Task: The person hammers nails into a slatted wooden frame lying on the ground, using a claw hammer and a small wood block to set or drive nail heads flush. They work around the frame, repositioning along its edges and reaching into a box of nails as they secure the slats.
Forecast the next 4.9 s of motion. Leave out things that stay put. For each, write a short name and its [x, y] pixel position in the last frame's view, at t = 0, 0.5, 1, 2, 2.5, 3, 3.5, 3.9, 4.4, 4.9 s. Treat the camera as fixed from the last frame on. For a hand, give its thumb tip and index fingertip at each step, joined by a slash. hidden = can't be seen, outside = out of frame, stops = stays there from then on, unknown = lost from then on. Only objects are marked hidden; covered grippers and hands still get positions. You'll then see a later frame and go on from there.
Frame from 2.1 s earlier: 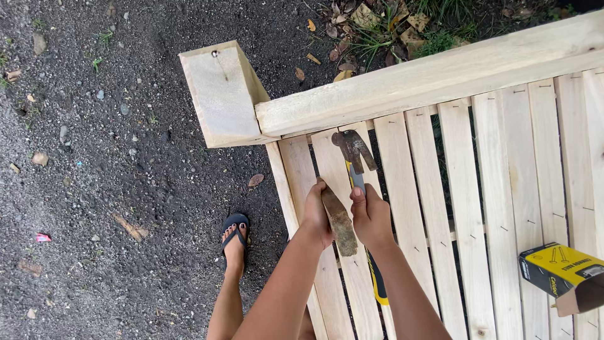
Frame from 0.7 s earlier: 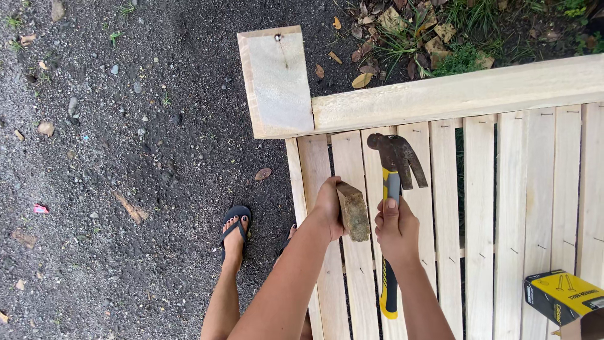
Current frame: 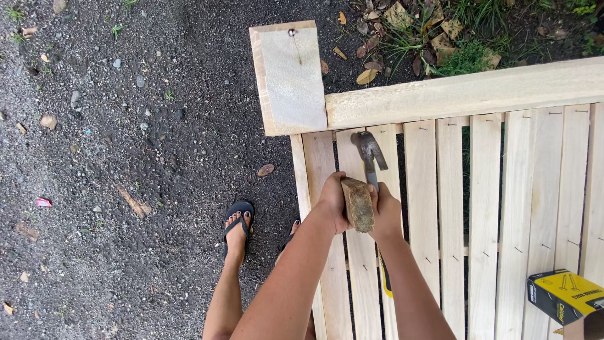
yellow and black claw hammer: [377, 206] [373, 214] [379, 204] [377, 210] [377, 210] [378, 211] [383, 213] [388, 221] [437, 278] [440, 271]
wedge-shaped wood block: [357, 202] [359, 204] [359, 206] [363, 203] [360, 202] [361, 202] [359, 203] [354, 207] [356, 276] [375, 242]
left hand: [345, 172]/[372, 183] [345, 174]/[370, 187] [344, 176]/[367, 186] [346, 175]/[370, 187] [346, 172]/[370, 185] [345, 173]/[368, 186] [344, 174]/[369, 186] [344, 176]/[365, 191] [369, 283]/[340, 232] [388, 255]/[374, 199]
right hand: [372, 185]/[373, 202] [359, 193]/[362, 199] [377, 168]/[371, 181] [363, 191]/[373, 194] [374, 176]/[367, 193] [379, 177]/[366, 190] [382, 178]/[370, 195] [385, 185]/[378, 201] [427, 252]/[441, 261] [431, 254]/[441, 253]

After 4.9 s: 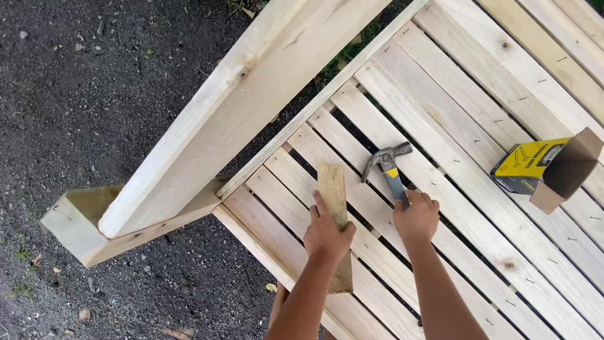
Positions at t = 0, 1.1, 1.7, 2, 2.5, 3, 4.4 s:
yellow and black claw hammer: [408, 208] [406, 226] stops
wedge-shaped wood block: [335, 225] [300, 233] [288, 220] [285, 224] [271, 215] [268, 217] [292, 222]
left hand: [353, 227]/[311, 192] [289, 223]/[309, 233] [284, 198]/[301, 211] [270, 207]/[296, 226] [265, 197]/[290, 207] [262, 200]/[288, 209] [275, 202]/[296, 207]
right hand: [399, 199]/[406, 192] [306, 270]/[318, 244] [261, 240]/[281, 222] [258, 249]/[276, 224] [331, 220]/[331, 214] [308, 235]/[317, 223] [270, 238]/[274, 225]

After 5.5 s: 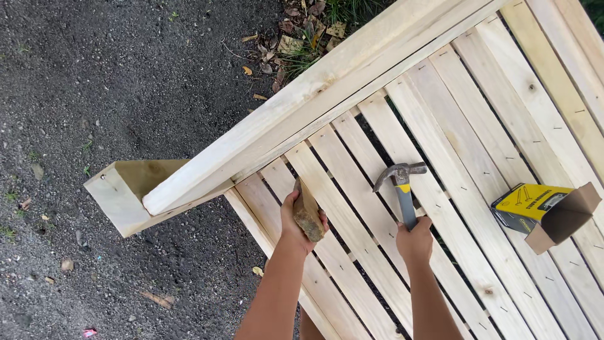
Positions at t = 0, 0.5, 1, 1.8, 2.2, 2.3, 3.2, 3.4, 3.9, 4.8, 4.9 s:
yellow and black claw hammer: [412, 229] [353, 205] [345, 200] [345, 207] [351, 205] [355, 203] [349, 203] [333, 197] [334, 203] [393, 312] outside
wedge-shaped wood block: [307, 212] [308, 202] [311, 199] [314, 200] [320, 197] [318, 197] [316, 198] [311, 205] [281, 225] [287, 249] [283, 258]
left hand: [294, 192]/[313, 200] [294, 180]/[317, 184] [298, 178]/[317, 178] [299, 178]/[319, 183] [301, 176]/[322, 185] [301, 176]/[321, 185] [298, 177]/[320, 183] [295, 185]/[318, 188] [299, 233]/[261, 214] [302, 243]/[285, 243] [297, 250]/[296, 256]
right hand: [398, 217]/[417, 216] [339, 191]/[347, 197] [333, 188]/[341, 195] [334, 196]/[339, 203] [339, 190]/[344, 200] [344, 193]/[349, 203] [337, 191]/[343, 200] [318, 184]/[331, 196] [318, 186]/[330, 197] [386, 282]/[389, 284] [409, 318]/[411, 322]

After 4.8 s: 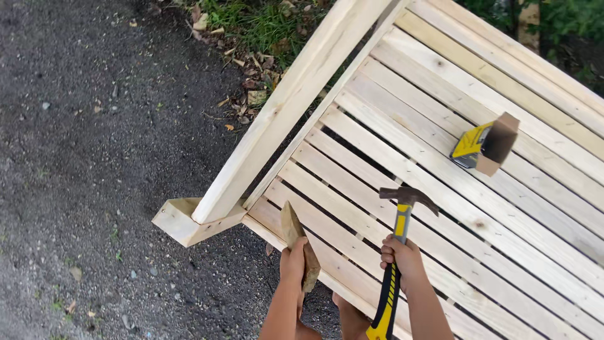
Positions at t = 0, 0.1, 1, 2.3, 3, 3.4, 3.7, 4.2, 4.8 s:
yellow and black claw hammer: [395, 257] [419, 283] outside outside [434, 312] [405, 257] [393, 235] [382, 227] [361, 218]
wedge-shaped wood block: [298, 246] [297, 252] [367, 307] outside [360, 239] [332, 194] [320, 196] [305, 182] [305, 165]
left hand: [307, 234]/[297, 244] [304, 239]/[308, 250] [396, 300]/[378, 305] outside [352, 225]/[373, 231] [317, 179]/[340, 185] [304, 180]/[329, 183] [288, 160]/[315, 166] [287, 141]/[303, 142]
right hand: [383, 238]/[386, 238] [411, 259]/[414, 261] outside outside [416, 299]/[416, 297] [388, 250]/[389, 248] [380, 236]/[379, 231] [367, 228]/[368, 224] [348, 210]/[359, 210]

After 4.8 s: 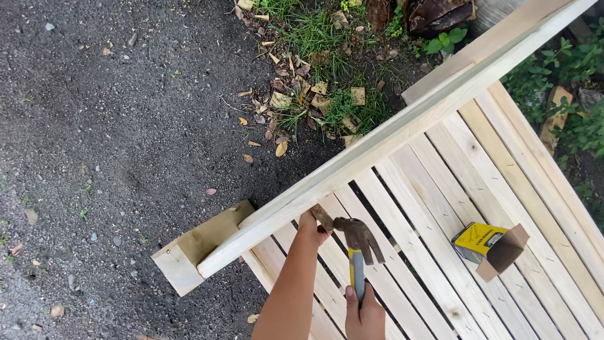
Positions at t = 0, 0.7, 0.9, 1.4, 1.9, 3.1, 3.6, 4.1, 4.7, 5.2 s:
yellow and black claw hammer: [359, 293] [373, 279] [385, 283] [393, 283] [410, 274] [415, 253] [428, 287] [376, 285] [338, 272] [338, 270]
wedge-shaped wood block: [321, 216] [343, 206] [350, 206] [341, 218] [355, 202] [362, 193] [386, 197] [325, 267] [290, 268] [289, 262]
left hand: [311, 186]/[326, 192] [330, 175]/[337, 180] [334, 179]/[335, 186] [363, 221]/[345, 193] [356, 204]/[348, 183] [370, 206]/[350, 174] [403, 207]/[404, 182] [347, 278]/[336, 269] [308, 277]/[285, 267] [305, 264]/[282, 255]
right hand: [350, 282]/[358, 281] [366, 268]/[367, 281] [376, 266]/[375, 277] [390, 274]/[384, 284] [398, 263]/[397, 269] [412, 239]/[406, 250] [425, 280]/[416, 285] [365, 280]/[367, 278] [331, 255]/[330, 264] [326, 252]/[331, 265]

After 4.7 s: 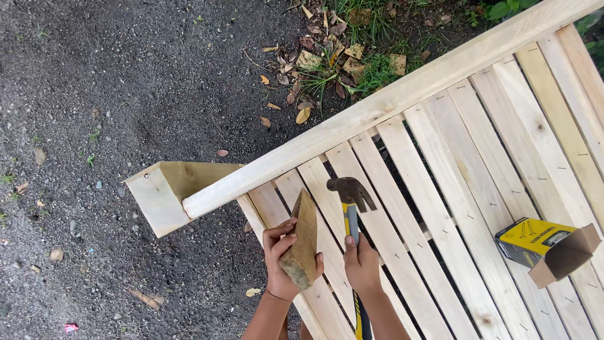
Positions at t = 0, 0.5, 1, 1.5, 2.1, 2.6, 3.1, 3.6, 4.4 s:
yellow and black claw hammer: [355, 255] [354, 254] [344, 313] [367, 306] [344, 232] [349, 237] [362, 295] [382, 276] [346, 231]
wedge-shaped wood block: [301, 241] [301, 233] [310, 220] stops
left hand: [320, 254]/[295, 238] [318, 239]/[294, 223] [326, 228]/[303, 207] [326, 225]/[304, 204] [330, 225]/[307, 202] [334, 223]/[310, 201] [333, 222]/[313, 203] [331, 224]/[308, 202] [330, 221]/[305, 199]
right hand: [349, 235]/[347, 246] [344, 231]/[347, 247] [356, 300]/[352, 306] [367, 294]/[364, 291] [332, 209]/[338, 220] [341, 221]/[342, 227] [372, 281]/[367, 289] [377, 268]/[371, 274] [334, 207]/[340, 218]

